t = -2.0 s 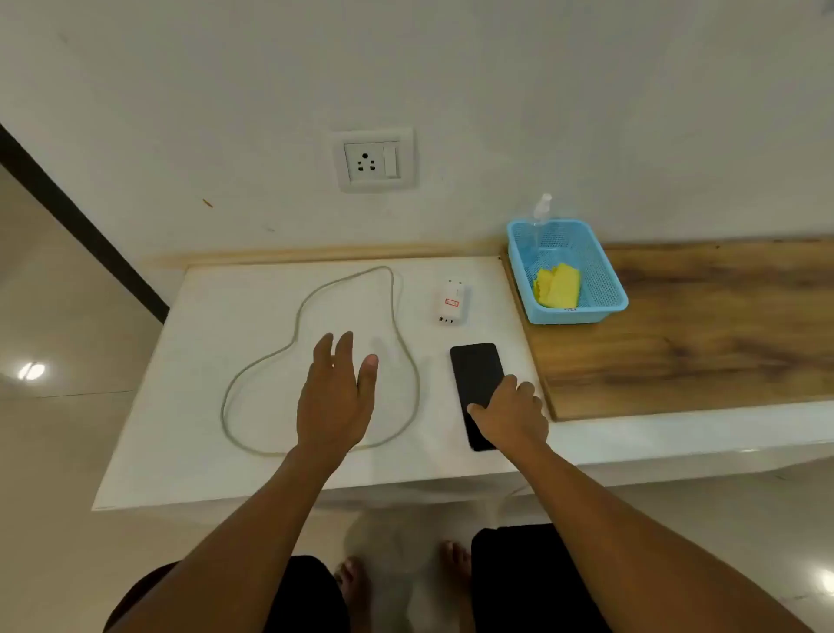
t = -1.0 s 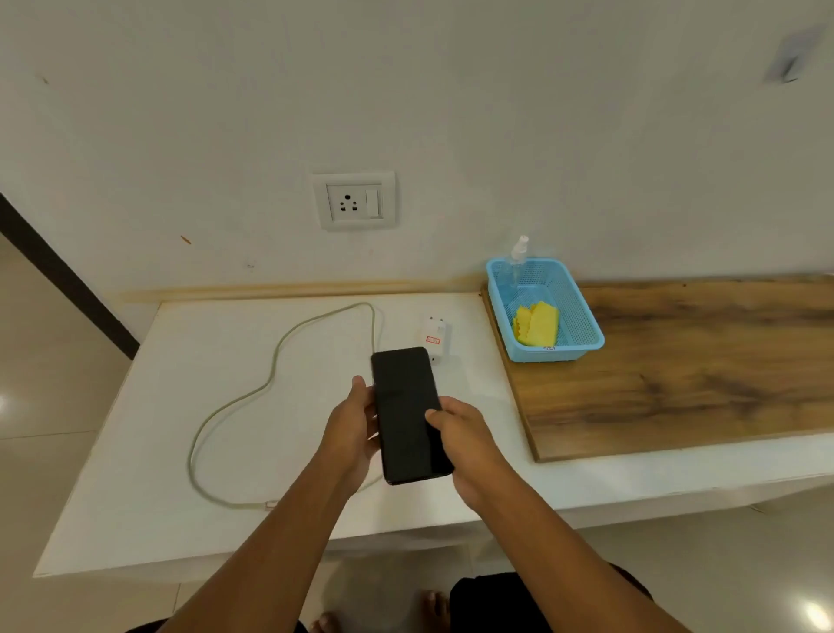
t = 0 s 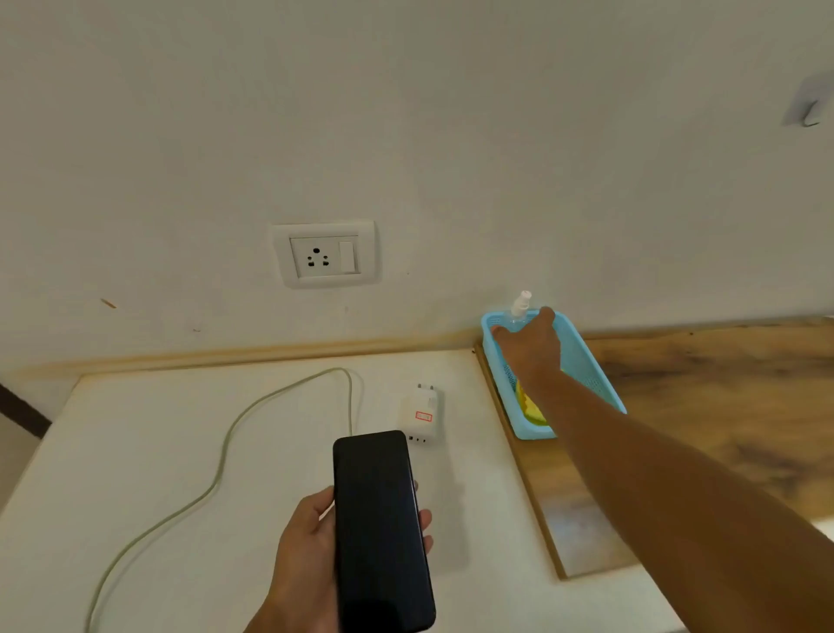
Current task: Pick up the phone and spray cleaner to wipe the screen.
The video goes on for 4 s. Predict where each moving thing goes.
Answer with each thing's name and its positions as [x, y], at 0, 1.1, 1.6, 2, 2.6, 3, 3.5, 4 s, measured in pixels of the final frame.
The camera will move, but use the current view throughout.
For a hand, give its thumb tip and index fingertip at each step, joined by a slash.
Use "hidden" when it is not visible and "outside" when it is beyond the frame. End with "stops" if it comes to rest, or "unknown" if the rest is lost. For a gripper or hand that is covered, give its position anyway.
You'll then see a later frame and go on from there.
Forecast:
black smartphone: [382, 532] [379, 538] [377, 528] [378, 529] [378, 530] [363, 528] [359, 524] [368, 519]
small clear spray bottle: [517, 317] [528, 480] [476, 585] [497, 498] [513, 525] [532, 518] [474, 409] [474, 416]
left hand: [344, 483]/[411, 488] [342, 486]/[411, 479] [333, 480]/[406, 476] [335, 484]/[412, 471] [339, 480]/[414, 467] [321, 482]/[395, 470] [325, 487]/[390, 468] [329, 476]/[395, 473]
right hand: [496, 327]/[535, 314] [473, 442]/[517, 327] [440, 554]/[434, 462] [482, 463]/[477, 376] [493, 496]/[487, 407] [510, 490]/[525, 463] [462, 403]/[484, 386] [490, 401]/[506, 388]

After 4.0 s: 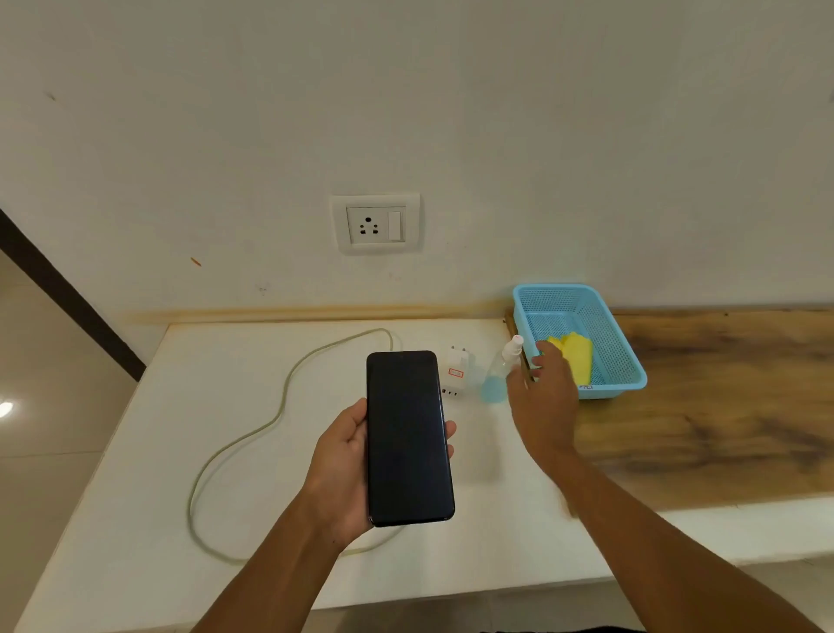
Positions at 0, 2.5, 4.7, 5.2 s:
black smartphone: [409, 437] [422, 420] hidden [408, 418]
yellow cloth: [573, 358] [428, 304] [377, 319] [423, 325]
left hand: [379, 401]/[432, 404] [391, 376]/[438, 392] unknown
right hand: [516, 358]/[532, 348] [447, 348]/[437, 330] [397, 357]/[383, 332] [430, 352]/[419, 334]

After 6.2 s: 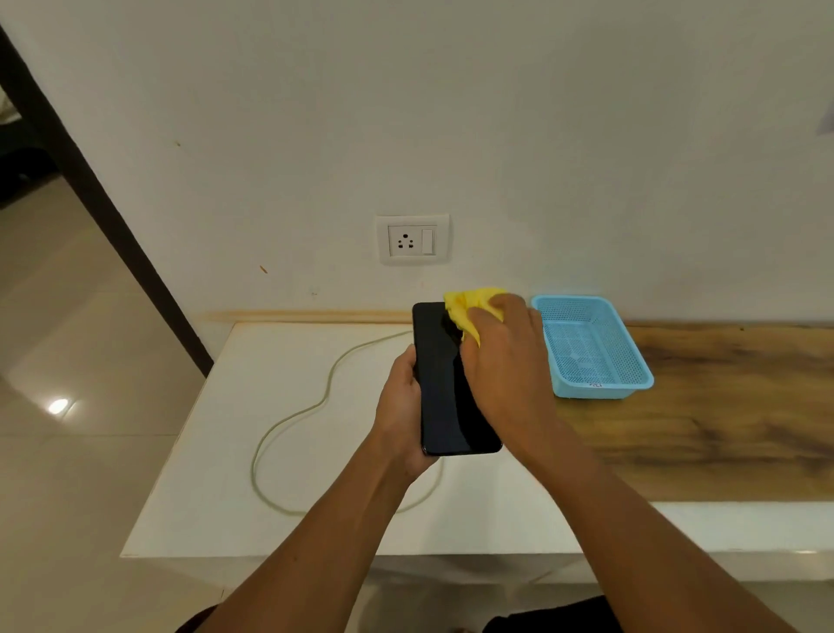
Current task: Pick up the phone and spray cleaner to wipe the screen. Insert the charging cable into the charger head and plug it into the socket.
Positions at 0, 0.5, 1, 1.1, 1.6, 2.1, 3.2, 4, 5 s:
black smartphone: [452, 378] [443, 401] [434, 424] [436, 409] [431, 396] [439, 378] [441, 396] [431, 409] [484, 468]
yellow cloth: [472, 308] [442, 413] [423, 302] [433, 295] [443, 314] [449, 430] [453, 328] [528, 426] [533, 433]
right hand: [478, 332]/[474, 325] [444, 465]/[438, 435] [433, 329]/[426, 319] [443, 318]/[437, 314] [443, 338]/[440, 329] [449, 437]/[450, 441] [458, 357]/[453, 347] [506, 455]/[531, 457] [508, 480]/[495, 479]

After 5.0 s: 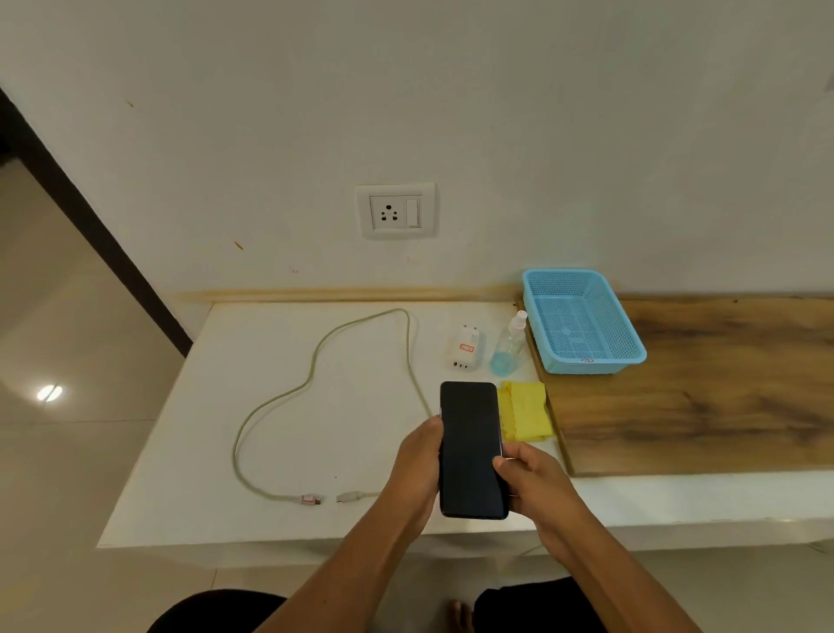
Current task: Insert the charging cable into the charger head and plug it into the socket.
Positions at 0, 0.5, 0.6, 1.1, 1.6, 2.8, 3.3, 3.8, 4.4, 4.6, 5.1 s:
white charger head: [467, 347] [467, 347] [467, 347] [467, 347] [467, 347] [467, 347] [472, 337] [439, 325] [383, 321] stops
beige charging cable: [321, 342] [321, 342] [321, 342] [321, 342] [321, 342] [339, 331] [348, 327] [342, 331] [318, 342] stops
left hand: [455, 418]/[466, 432] [449, 465]/[467, 466] [449, 463]/[465, 463] [448, 463]/[457, 473] [397, 474]/[388, 461] [439, 344]/[439, 335] [488, 345]/[456, 339] [434, 308]/[440, 322] [375, 308]/[393, 320] [370, 307]/[386, 320] [368, 307]/[385, 321]
right hand: [497, 460]/[484, 459] [495, 467]/[487, 465] [494, 463]/[486, 461] [495, 467]/[497, 464] [480, 441]/[476, 434] [463, 396]/[455, 385] [483, 396]/[469, 405] [468, 374]/[450, 381] [400, 357]/[389, 382] [401, 353]/[392, 377] [402, 352]/[395, 378]

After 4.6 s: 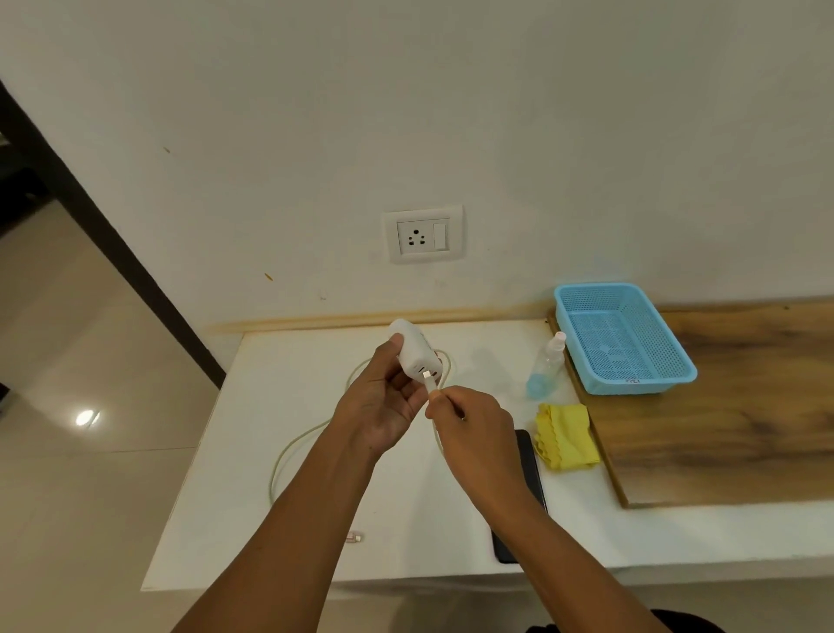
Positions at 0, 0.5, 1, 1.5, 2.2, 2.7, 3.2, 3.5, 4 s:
white charger head: [416, 350] [413, 351] [418, 357] [428, 357] [439, 344] [428, 312] [417, 269] [416, 270] [412, 261]
beige charging cable: [353, 373] [354, 372] [359, 367] [356, 370] [355, 366] [361, 359] stops
left hand: [406, 338]/[422, 349] [404, 338]/[420, 350] [408, 344]/[419, 354] [422, 345]/[432, 360] [448, 334]/[426, 342] [347, 396]/[359, 387] [341, 419]/[356, 412] [344, 415]/[360, 409] [345, 413]/[361, 407]
right hand: [442, 386]/[433, 411] [443, 385]/[436, 411] [439, 391]/[432, 415] [448, 396]/[432, 415] [435, 361]/[440, 365] [433, 321]/[428, 322] [420, 273]/[420, 279] [421, 274]/[419, 279] [417, 262]/[416, 272]

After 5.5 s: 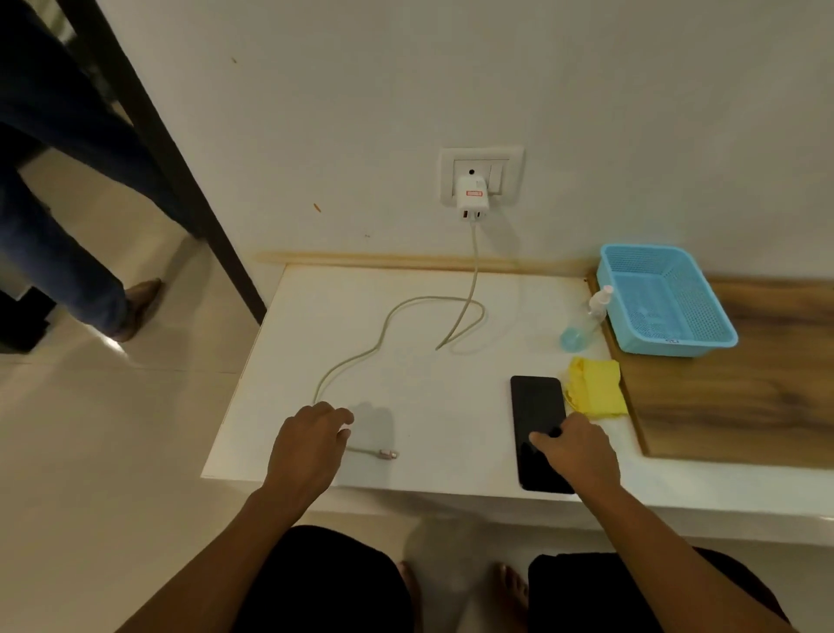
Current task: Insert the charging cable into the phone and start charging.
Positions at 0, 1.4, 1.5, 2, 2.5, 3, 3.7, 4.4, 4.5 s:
black smartphone: [541, 432] [551, 358] [554, 335] [535, 295] [531, 299] [531, 297] [522, 292] [520, 308] [515, 317]
beige charging cable: [403, 304] [415, 298] [436, 298] [462, 298] [461, 297] [461, 299] [454, 306] [448, 311] [447, 314]
left hand: [344, 429]/[351, 416] [434, 388]/[443, 380] [450, 371]/[464, 363] [512, 351]/[527, 354] [504, 353]/[514, 355] [505, 355]/[514, 358] [506, 373]/[515, 376] [452, 363]/[476, 362] [435, 333]/[474, 342]
right hand: [529, 434]/[557, 441] [545, 364]/[541, 352] [550, 338]/[544, 329] [531, 298]/[530, 297] [529, 302]/[528, 302] [530, 301]/[529, 297] [521, 298]/[522, 283] [518, 311]/[517, 294] [510, 320]/[511, 303]

